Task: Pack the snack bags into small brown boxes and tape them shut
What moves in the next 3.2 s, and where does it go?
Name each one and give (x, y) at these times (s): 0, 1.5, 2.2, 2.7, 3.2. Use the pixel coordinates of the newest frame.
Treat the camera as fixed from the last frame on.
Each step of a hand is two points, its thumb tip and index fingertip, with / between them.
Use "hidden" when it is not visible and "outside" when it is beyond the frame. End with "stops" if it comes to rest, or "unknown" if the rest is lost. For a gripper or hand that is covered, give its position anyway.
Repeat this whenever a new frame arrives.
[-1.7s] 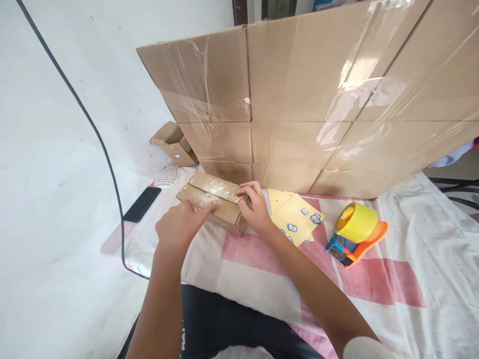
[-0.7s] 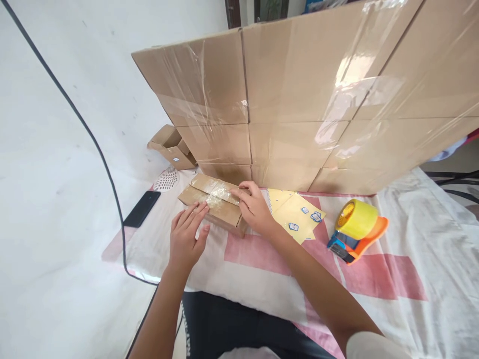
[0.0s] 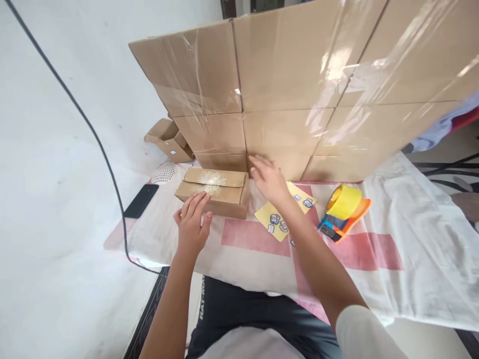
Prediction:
small white and blue sticker: hidden (282, 206) (257, 193) (243, 196) hidden
left hand: (208, 212)/(209, 196) (269, 214)/(272, 213) (219, 199)/(210, 193) (197, 189)/(181, 175) (194, 190)/(182, 171)
right hand: (255, 170)/(249, 160) (285, 205)/(287, 203) (265, 192)/(263, 196) (241, 198)/(244, 185) (237, 207)/(240, 200)

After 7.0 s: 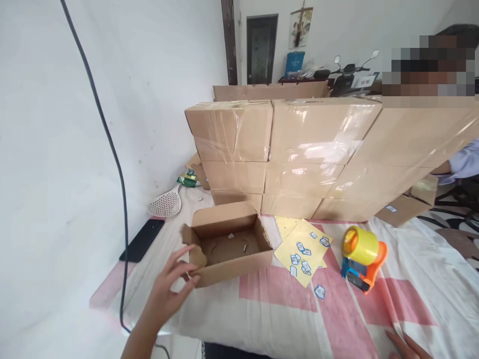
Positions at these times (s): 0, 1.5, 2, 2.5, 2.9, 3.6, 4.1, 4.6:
small brown box with torn flaps: (228, 246) (232, 236) (232, 236) (232, 236) (232, 236) (231, 238) (237, 242) (229, 235)
green and clear snack bag: (189, 179) hidden (176, 193) outside (268, 328) (245, 227) (252, 230) (232, 239)

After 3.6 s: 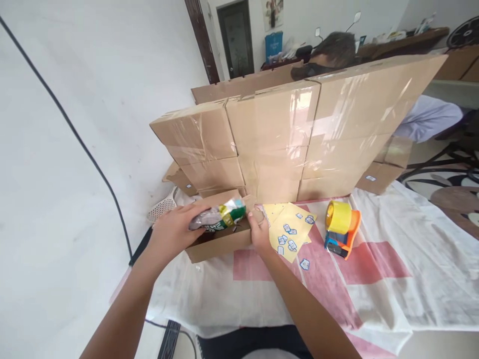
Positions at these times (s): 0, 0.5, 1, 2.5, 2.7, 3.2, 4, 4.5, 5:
green and clear snack bag: (219, 216) (234, 219) (215, 229) (215, 229) (215, 229) (215, 229) hidden hidden hidden
orange and blue tape dispenser with yellow roll: (341, 228) (341, 228) (341, 228) (341, 228) (341, 228) (341, 228) (341, 228) (342, 229) (307, 219)
left hand: (202, 225)/(209, 208) (231, 232)/(233, 218) (200, 236)/(195, 219) (184, 230)/(192, 226) (196, 227)/(198, 217) (204, 226)/(205, 222) (239, 246)/(238, 230) (225, 239)/(227, 222) (288, 251)/(289, 254)
right hand: (251, 211)/(249, 205) (252, 218)/(252, 203) (242, 228)/(236, 223) (248, 228)/(242, 210) (247, 239)/(242, 209) (240, 238)/(244, 207) (348, 241)/(352, 230) (358, 221)/(353, 232) (327, 210)/(322, 224)

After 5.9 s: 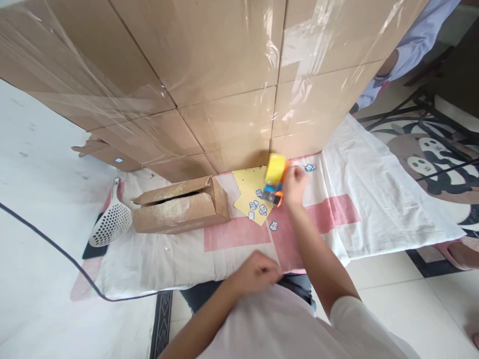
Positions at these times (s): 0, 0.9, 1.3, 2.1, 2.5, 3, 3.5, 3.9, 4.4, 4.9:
orange and blue tape dispenser with yellow roll: (275, 179) (268, 188) (273, 185) (271, 186) (270, 186) (271, 186) (270, 187) (271, 187) (266, 190) (267, 191)
left hand: (277, 269)/(268, 278) (260, 231)/(257, 236) (238, 235)/(231, 258) (217, 241)/(214, 255) (214, 234)/(209, 256) (227, 244)/(224, 252) (241, 225)/(240, 224) (243, 224)/(242, 222) (264, 218)/(262, 207) (262, 214)/(261, 219)
right hand: (293, 164)/(292, 179) (282, 176)/(282, 191) (287, 172)/(287, 186) (284, 172)/(284, 186) (284, 172)/(284, 186) (284, 172)/(283, 186) (283, 173)/(284, 188) (284, 173)/(284, 188) (279, 177)/(279, 192) (276, 172)/(279, 187)

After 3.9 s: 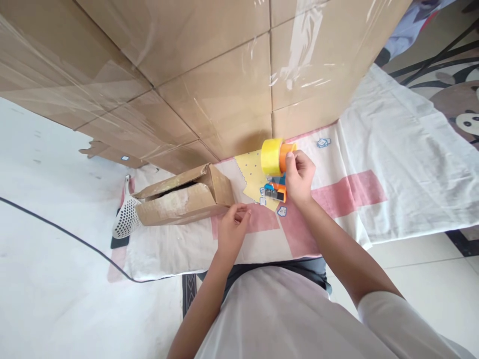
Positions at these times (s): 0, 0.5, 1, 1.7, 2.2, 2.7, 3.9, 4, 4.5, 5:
strip of clear tape: hidden hidden hidden (284, 206) (286, 219) (278, 217) (278, 210) stops
left hand: (249, 211)/(248, 209) (271, 204)/(268, 192) (268, 200)/(268, 205) (284, 216)/(282, 227) (288, 243)/(289, 245) (281, 262)/(281, 247) (287, 200)/(280, 213) (288, 202)/(281, 217) (283, 203)/(277, 219) (283, 199)/(282, 212)
right hand: (290, 152)/(291, 169) (283, 157)/(286, 174) (281, 152)/(285, 169) (295, 144)/(301, 164) (300, 143)/(304, 162) (299, 144)/(302, 165) (299, 151)/(297, 170) stops

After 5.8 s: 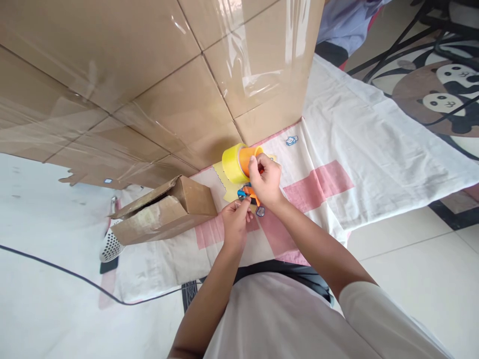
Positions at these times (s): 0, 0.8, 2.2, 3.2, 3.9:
orange and blue tape dispenser with yellow roll: (242, 173) (245, 173) (272, 169) (215, 186) (215, 186)
strip of clear tape: (248, 206) (251, 211) (247, 213) (185, 246) (149, 230)
left hand: (252, 196)/(245, 214) (255, 202)/(258, 215) (247, 212)/(253, 215) (194, 248)/(204, 241) (149, 247)/(154, 237)
right hand: (252, 156)/(259, 174) (260, 147)/(267, 167) (287, 136)/(285, 153) (170, 250)/(179, 251) (122, 216)/(150, 215)

